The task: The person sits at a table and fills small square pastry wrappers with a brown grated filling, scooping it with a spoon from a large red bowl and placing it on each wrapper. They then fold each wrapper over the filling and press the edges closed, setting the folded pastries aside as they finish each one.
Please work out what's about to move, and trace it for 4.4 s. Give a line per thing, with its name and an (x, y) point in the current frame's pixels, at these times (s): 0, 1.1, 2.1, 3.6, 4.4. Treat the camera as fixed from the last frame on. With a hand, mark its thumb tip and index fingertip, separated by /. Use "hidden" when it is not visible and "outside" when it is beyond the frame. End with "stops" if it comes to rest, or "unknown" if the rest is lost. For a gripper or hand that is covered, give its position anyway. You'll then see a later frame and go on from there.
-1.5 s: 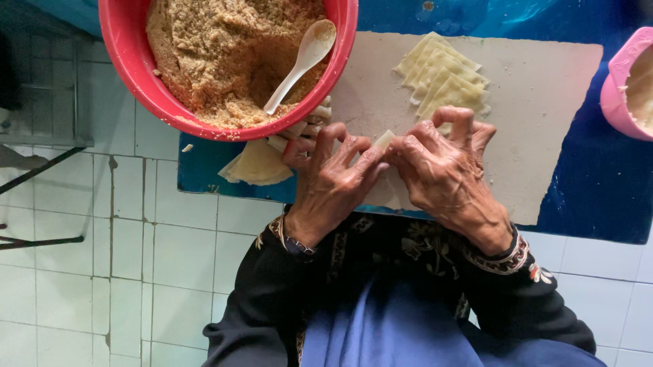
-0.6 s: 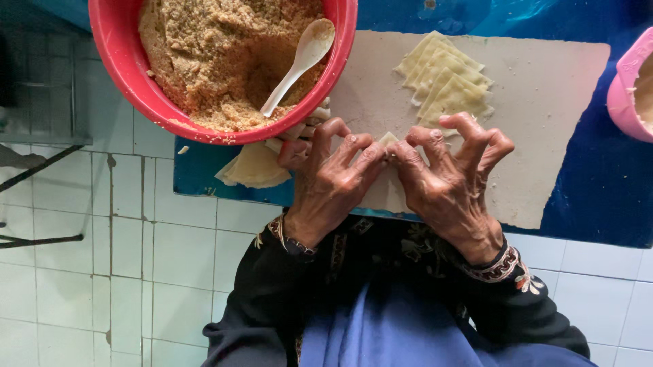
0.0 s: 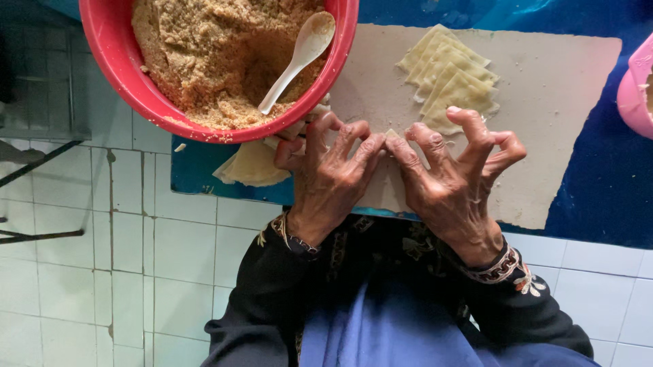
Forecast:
white plastic spoon: (300, 58) (300, 58) (300, 58) (300, 58) (286, 74)
rolled pastry wrapper: (391, 141) (314, 144) hidden hidden hidden
square pastry wrapper: (459, 100) hidden (457, 99) (408, 152) (413, 155)
left hand: (373, 154)/(375, 135) (324, 149)/(309, 148) (320, 181)/(312, 134) (371, 183)/(371, 137) (408, 194)/(396, 140)
right hand: (408, 152)/(399, 141) (389, 120)/(395, 106) (448, 137)/(450, 123) (409, 168)/(412, 162) (318, 73)/(289, 63)

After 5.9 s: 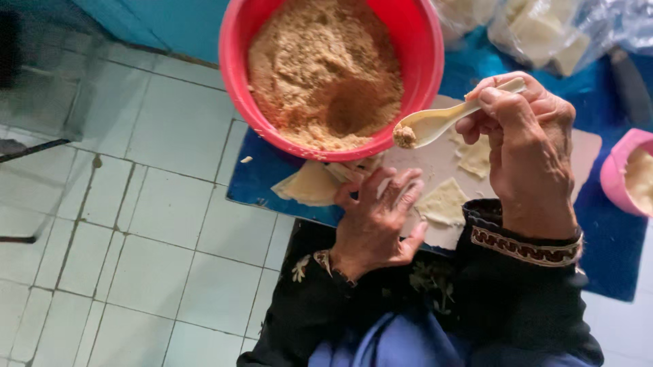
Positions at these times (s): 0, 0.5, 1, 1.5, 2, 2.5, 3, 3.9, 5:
white plastic spoon: (449, 115) (453, 187) (426, 90) (375, 108) (384, 97) (472, 176) (463, 209) (459, 218) (399, 104)
left hand: (421, 225)/(417, 183) (405, 207)/(419, 198) (240, 165)/(193, 138) (269, 161)/(226, 117) (282, 158)/(236, 119) (289, 171)/(249, 144) (395, 222)/(394, 202) (402, 219)/(408, 206) (401, 213)/(405, 202)
right hand: (495, 93)/(481, 98) (484, 169)/(472, 172) (452, 82)/(447, 79) (379, 98)/(381, 94) (415, 73)/(400, 76) (515, 163)/(504, 160) (491, 218)/(488, 207) (479, 230)/(486, 223) (438, 131)/(449, 110)

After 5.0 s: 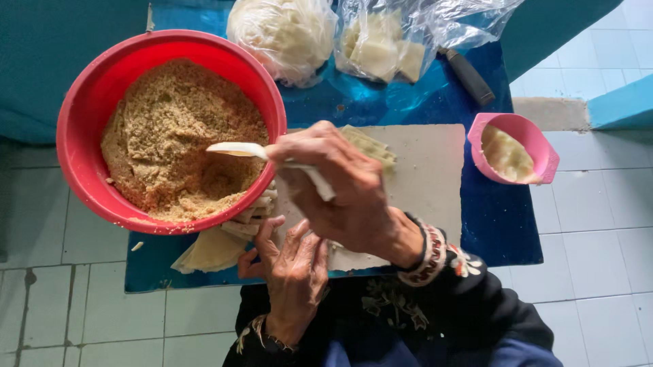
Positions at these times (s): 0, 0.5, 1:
white plastic spoon: (259, 152) (242, 176) (228, 195)
right hand: (288, 170)/(282, 152) (228, 220)/(201, 191) (376, 231)/(372, 215)

